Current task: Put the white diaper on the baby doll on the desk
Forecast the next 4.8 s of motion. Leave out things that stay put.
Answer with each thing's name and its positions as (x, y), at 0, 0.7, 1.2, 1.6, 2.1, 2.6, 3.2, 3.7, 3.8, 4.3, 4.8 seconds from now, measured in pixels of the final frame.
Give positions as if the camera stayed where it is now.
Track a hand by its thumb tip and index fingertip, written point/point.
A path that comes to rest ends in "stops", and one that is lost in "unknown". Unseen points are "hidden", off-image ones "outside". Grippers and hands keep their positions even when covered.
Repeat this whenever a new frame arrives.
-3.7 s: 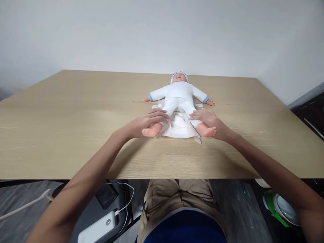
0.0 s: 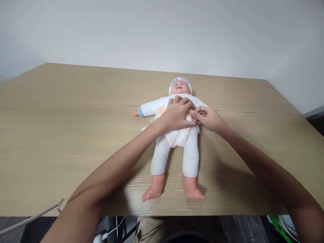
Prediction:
left hand: (195, 123)/(194, 113) (172, 119)/(174, 106) (154, 129)/(147, 129) (149, 117)/(142, 127) (171, 106)/(165, 117) (173, 110)/(168, 109) (168, 152)/(169, 153) (178, 142)/(166, 145) (177, 142)/(166, 146) (175, 144)/(168, 146) (171, 144)/(163, 136)
right hand: (189, 113)/(193, 118) (199, 125)/(190, 110) (164, 110)/(162, 104) unknown

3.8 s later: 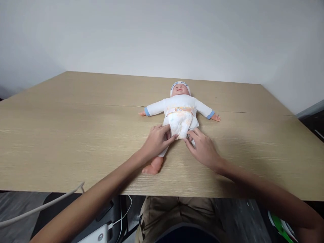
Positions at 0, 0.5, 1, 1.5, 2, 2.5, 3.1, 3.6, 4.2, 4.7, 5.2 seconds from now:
left hand: (178, 136)/(168, 139) (176, 136)/(170, 138) (173, 137)/(166, 130) (174, 137)/(166, 131) (175, 137)/(171, 135) (176, 137)/(173, 133) (174, 142)/(170, 138) (176, 137)/(175, 133) (175, 134)/(175, 133) (171, 126)/(169, 130) (163, 116)/(160, 118)
right hand: (185, 140)/(185, 140) (183, 143)/(184, 138) (188, 138)/(192, 136) (188, 139)/(191, 138) (188, 137)/(193, 138) (186, 140)/(187, 140) (186, 140)/(188, 141) (186, 139)/(185, 138) (184, 135)/(183, 135) (186, 135)/(191, 138) (200, 130)/(199, 125)

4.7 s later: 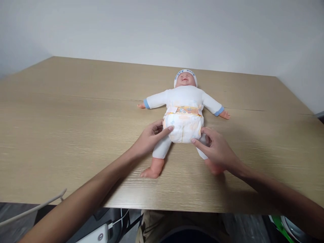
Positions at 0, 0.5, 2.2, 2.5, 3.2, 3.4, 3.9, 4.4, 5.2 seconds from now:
baby doll in white outfit: (184, 113) (184, 113) (183, 114) (195, 118) outside outside outside outside outside
white diaper: (183, 125) (184, 125) (183, 123) (199, 129) outside outside outside outside outside
left hand: (175, 127)/(172, 131) (164, 115)/(161, 117) (168, 99)/(161, 105) unknown
right hand: (192, 138)/(198, 141) (210, 133)/(207, 125) (203, 105)/(204, 104) (210, 106)/(209, 105) (229, 240)/(215, 213) (214, 211)/(207, 198) (228, 239)/(229, 240) (226, 228)/(229, 232) outside/(205, 237)

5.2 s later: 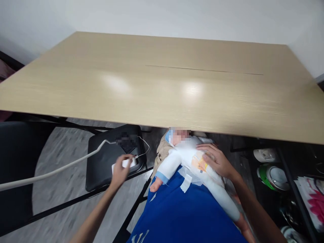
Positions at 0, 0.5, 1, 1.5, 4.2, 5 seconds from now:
left hand: (132, 157)/(133, 159) (121, 141)/(117, 139) (128, 144)/(123, 141) (130, 143)/(125, 140) (227, 196)/(224, 177) (175, 165)/(174, 152)
right hand: (203, 155)/(197, 151) (203, 155)/(198, 150) (203, 154)/(197, 150) (203, 154)/(198, 150) (202, 135)/(204, 133) (197, 144)/(193, 137)

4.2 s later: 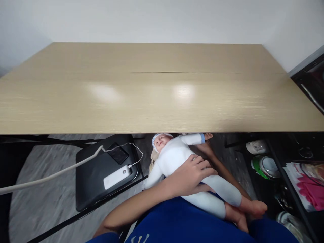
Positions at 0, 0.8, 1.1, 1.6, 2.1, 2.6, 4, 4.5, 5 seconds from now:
baby doll in white outfit: (186, 167) (187, 167) (185, 174) (187, 179) (184, 127) (180, 100) (174, 66) (175, 62) (175, 62)
left hand: (219, 194)/(216, 175) (168, 170)/(166, 157) (163, 183)/(158, 176) (144, 169)/(140, 154) (157, 114)/(155, 106) (159, 91)/(152, 90) (147, 68)/(140, 62) (179, 163)/(178, 164) (194, 146)/(190, 149)
right hand: (193, 136)/(195, 134) (189, 145)/(185, 138) (188, 148)/(181, 140) (201, 136)/(191, 120) (207, 115)/(209, 109) (201, 94)/(205, 92) (204, 76)/(208, 63) (207, 150)/(204, 152) (197, 144)/(194, 145)

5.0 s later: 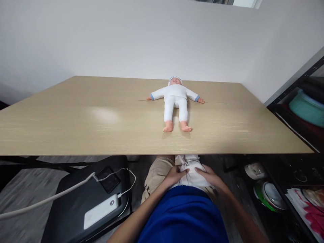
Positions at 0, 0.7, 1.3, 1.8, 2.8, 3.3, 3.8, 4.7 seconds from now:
baby doll in white outfit: (176, 96) (176, 96) (176, 96) (176, 96) (173, 90) (171, 89) (170, 87) (173, 95)
white diaper: (191, 173) (177, 148) (177, 149) (173, 150) (175, 150) (172, 125) (172, 122) (172, 115)
left hand: (192, 168)/(188, 172) (171, 160)/(169, 158) (170, 167)/(164, 157) (162, 126)/(176, 118) (183, 104)/(186, 99) (180, 93)/(182, 85) (179, 91)/(179, 84) (164, 116)/(167, 113)
right hand: (195, 166)/(192, 168) (185, 162)/(186, 163) (170, 147)/(171, 133) (163, 155)/(165, 140) (161, 140)/(163, 128) (161, 113)/(164, 106) unknown

